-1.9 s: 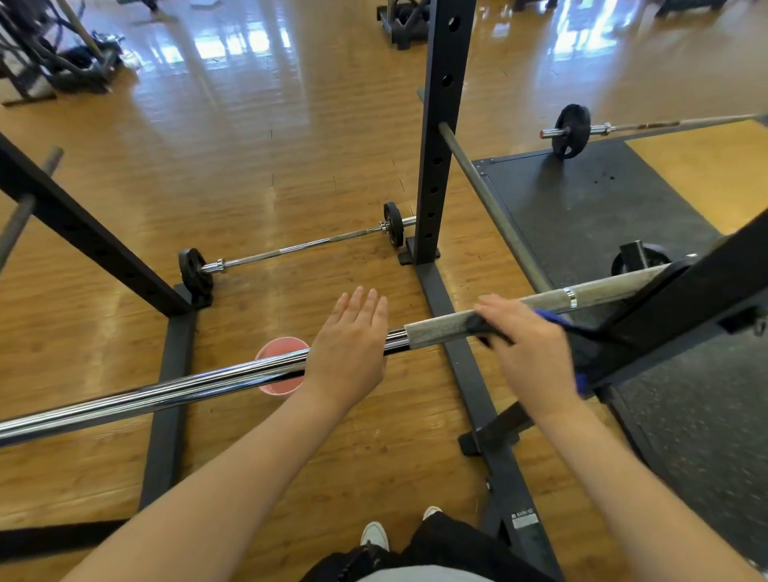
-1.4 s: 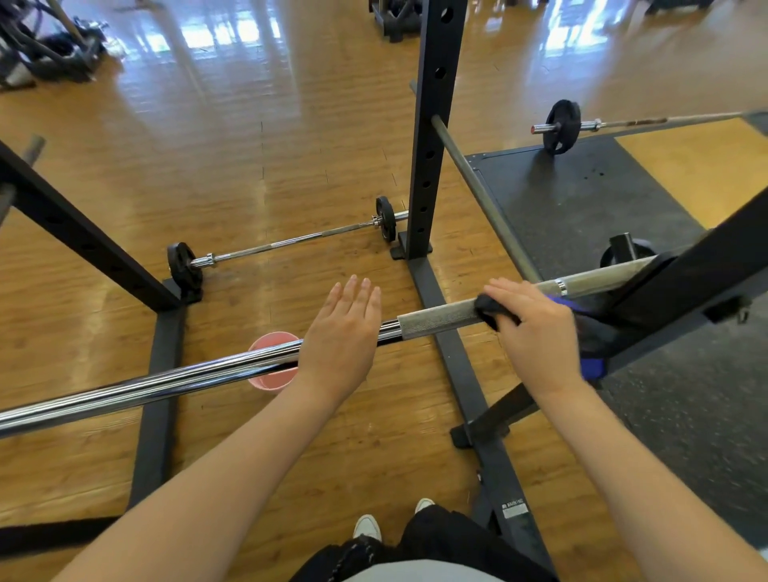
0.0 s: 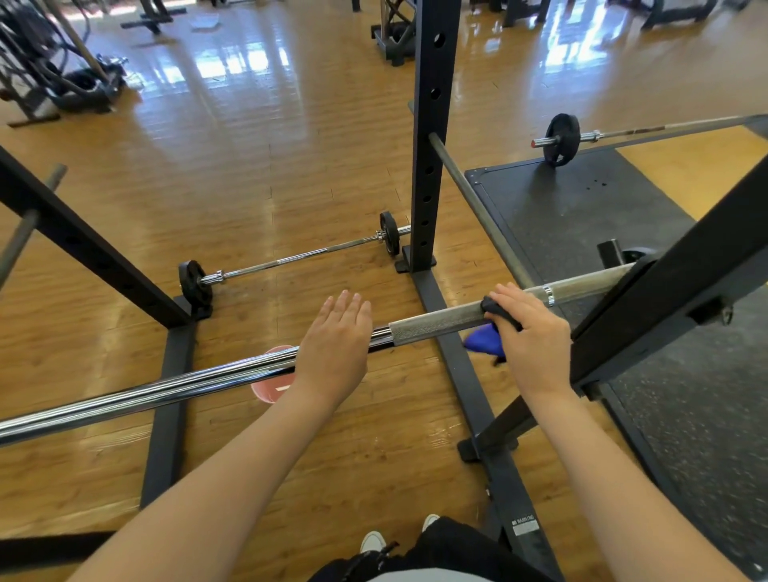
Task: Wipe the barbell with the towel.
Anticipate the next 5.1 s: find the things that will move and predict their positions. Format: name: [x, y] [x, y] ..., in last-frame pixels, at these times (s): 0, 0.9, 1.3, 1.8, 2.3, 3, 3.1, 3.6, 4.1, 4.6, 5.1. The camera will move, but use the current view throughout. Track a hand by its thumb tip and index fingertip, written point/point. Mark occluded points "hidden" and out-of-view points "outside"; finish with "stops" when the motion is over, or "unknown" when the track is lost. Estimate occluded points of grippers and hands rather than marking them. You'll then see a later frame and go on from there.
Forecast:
blue and black towel: [490, 332] [408, 339] [454, 326] [544, 341] [559, 333] [488, 327] [477, 340] [478, 339] [573, 332] [535, 313] [479, 326]
left hand: [348, 341]/[360, 303] [364, 339]/[384, 289] [367, 332]/[380, 281] [367, 333]/[379, 281] [371, 333]/[380, 283] [384, 333]/[382, 269] [415, 329]/[414, 266] [414, 336]/[428, 316] [419, 323]/[430, 267] [416, 320]/[430, 263] [345, 350]/[347, 299]
right hand: [495, 315]/[494, 289] [409, 336]/[396, 315] [451, 323]/[442, 302] [467, 327]/[457, 300] [495, 329]/[483, 295] [495, 331]/[485, 300] [501, 329]/[487, 298] [481, 335]/[470, 303] [506, 322]/[496, 294] [547, 317]/[537, 289] [486, 328]/[480, 301]

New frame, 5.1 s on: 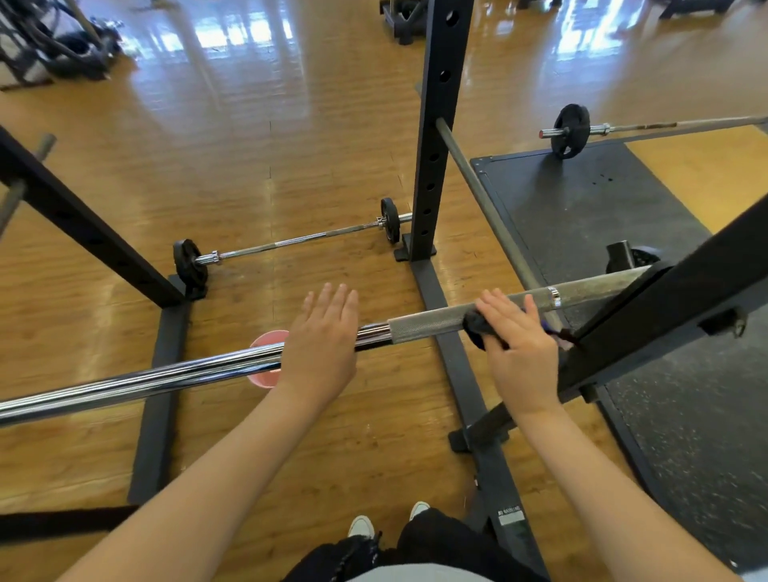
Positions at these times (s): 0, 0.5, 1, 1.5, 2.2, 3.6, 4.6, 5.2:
blue and black towel: [479, 326] [466, 332] [497, 339] [499, 293] [531, 315] [550, 314] [555, 302] [587, 293]
left hand: [339, 345]/[343, 292] [336, 342]/[343, 304] [340, 348]/[343, 303] [336, 364]/[340, 316] [535, 341]/[537, 271] [573, 284]/[634, 261] [563, 290]/[644, 281] [581, 282]/[662, 273]
right hand: [486, 328]/[482, 300] [469, 331]/[461, 306] [510, 334]/[490, 300] [498, 300]/[500, 273] [532, 299]/[528, 262] [584, 353]/[610, 293] [591, 341]/[635, 293] [607, 318]/[663, 289]

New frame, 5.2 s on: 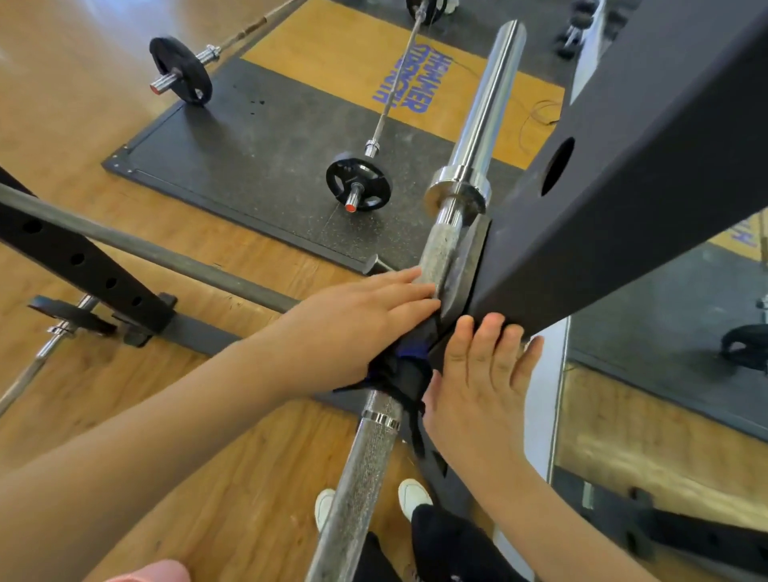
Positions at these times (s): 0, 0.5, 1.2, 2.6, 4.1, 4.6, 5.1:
blue and black towel: [406, 362] [412, 312] [404, 306] [440, 250] [370, 383] [362, 525] [335, 546]
left hand: [387, 349]/[448, 285] [413, 327]/[443, 261] [378, 293]/[439, 266] [429, 254]/[449, 246] [398, 411]/[426, 328] [371, 570]/[361, 456] outside
right hand: [441, 366]/[468, 311] [445, 370]/[464, 315] [449, 368]/[470, 314] [446, 365]/[468, 314] [454, 381]/[463, 306] [354, 509]/[274, 478] outside/[297, 552]

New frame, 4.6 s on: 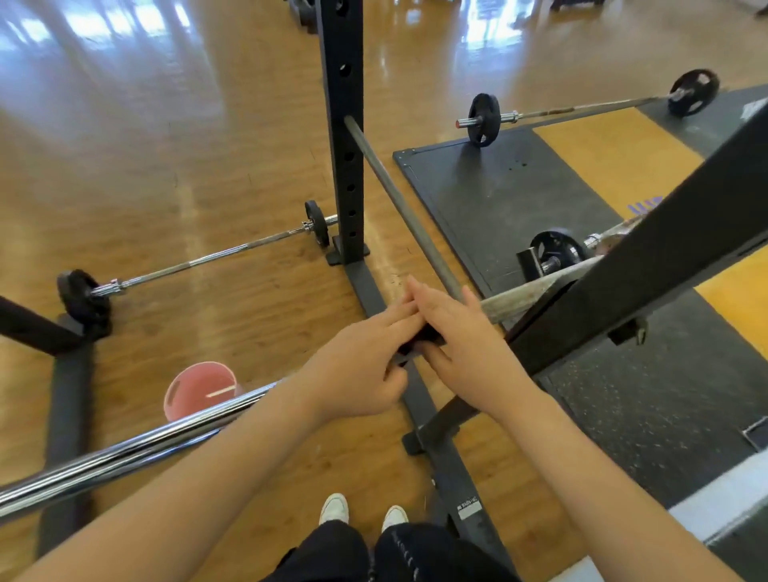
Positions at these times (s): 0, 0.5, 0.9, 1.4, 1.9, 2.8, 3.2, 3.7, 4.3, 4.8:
blue and black towel: [418, 338] [399, 334] [314, 379] [334, 366] [381, 341] [347, 355] [442, 316] [365, 341] [365, 349] [400, 336]
left hand: [405, 360]/[446, 301] [332, 397]/[309, 320] [302, 398]/[292, 345] [226, 448]/[213, 386] [230, 437]/[211, 383] [231, 427]/[205, 372] [231, 427]/[206, 373] [229, 430]/[205, 376] [231, 430]/[209, 377] [229, 441]/[210, 384]
right hand: [417, 337]/[403, 274] [379, 349]/[382, 319] [321, 396]/[299, 351] [306, 393]/[306, 327] [390, 349]/[371, 319] [364, 376]/[345, 345] [432, 349]/[428, 307] [419, 375]/[379, 330] [388, 377]/[366, 336] [420, 367]/[409, 324]

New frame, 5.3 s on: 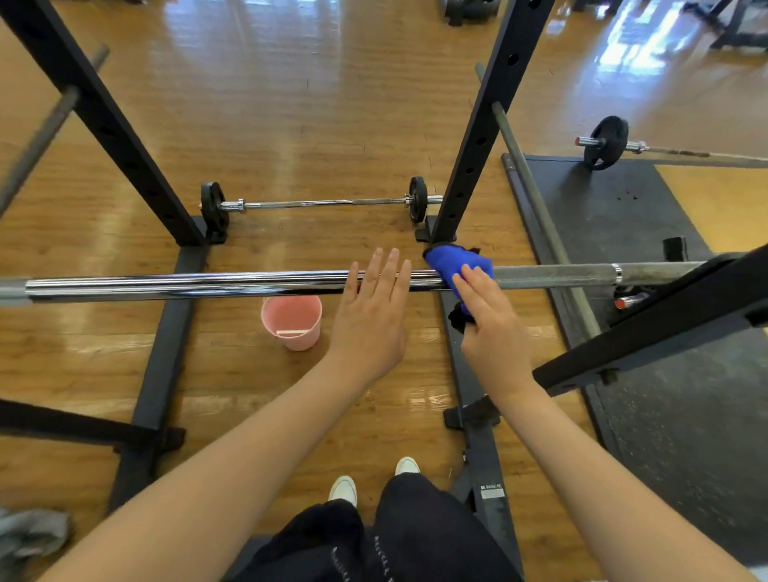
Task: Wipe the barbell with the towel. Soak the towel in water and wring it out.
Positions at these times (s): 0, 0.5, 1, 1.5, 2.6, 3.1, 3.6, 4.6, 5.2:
blue and black towel: [456, 271] [379, 307] [322, 369] [298, 353] [292, 335] [296, 328] [294, 335] [306, 331] [308, 332]
left hand: [400, 310]/[407, 247] [367, 410]/[349, 339] [315, 385]/[297, 339] [291, 371]/[273, 343] [280, 332]/[287, 333] [286, 326]/[287, 323] [290, 317]/[292, 313] [285, 334]/[286, 332] [296, 324]/[297, 321]
right hand: [471, 321]/[461, 276] [411, 365]/[380, 329] [341, 369]/[309, 348] [312, 350]/[293, 338] [300, 331]/[288, 327] [308, 328]/[297, 325] [295, 321]/[288, 314] [319, 304]/[318, 306] [304, 320]/[301, 317]

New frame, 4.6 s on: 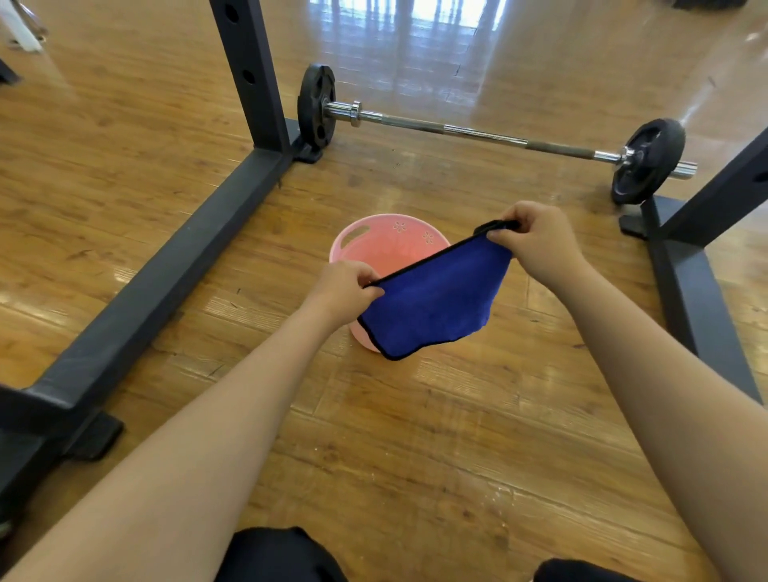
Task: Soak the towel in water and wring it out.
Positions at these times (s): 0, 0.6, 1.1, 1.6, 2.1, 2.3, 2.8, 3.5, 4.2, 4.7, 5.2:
blue and black towel: [434, 295] [441, 297] [426, 292] [419, 285] [438, 280] [432, 287] [430, 281] [423, 275] [415, 285] [404, 307] [398, 303]
left hand: [379, 286]/[382, 284] [415, 267]/[416, 265] [418, 261]/[429, 258] [397, 244]/[400, 239] [423, 276]/[429, 268] [413, 257]/[426, 254] [404, 268]/[403, 259] [383, 252]/[386, 250] [386, 266]/[368, 254] [366, 304]/[387, 281] [362, 278]/[373, 258]
right hand: [489, 234]/[495, 232] [447, 255]/[440, 247] [447, 263]/[452, 231] [441, 256]/[444, 261] [478, 225]/[471, 224] [449, 263]/[450, 238] [465, 281]/[467, 233] [464, 260]/[476, 227] [444, 258]/[443, 251] [438, 297]/[426, 283] [424, 281]/[416, 270]

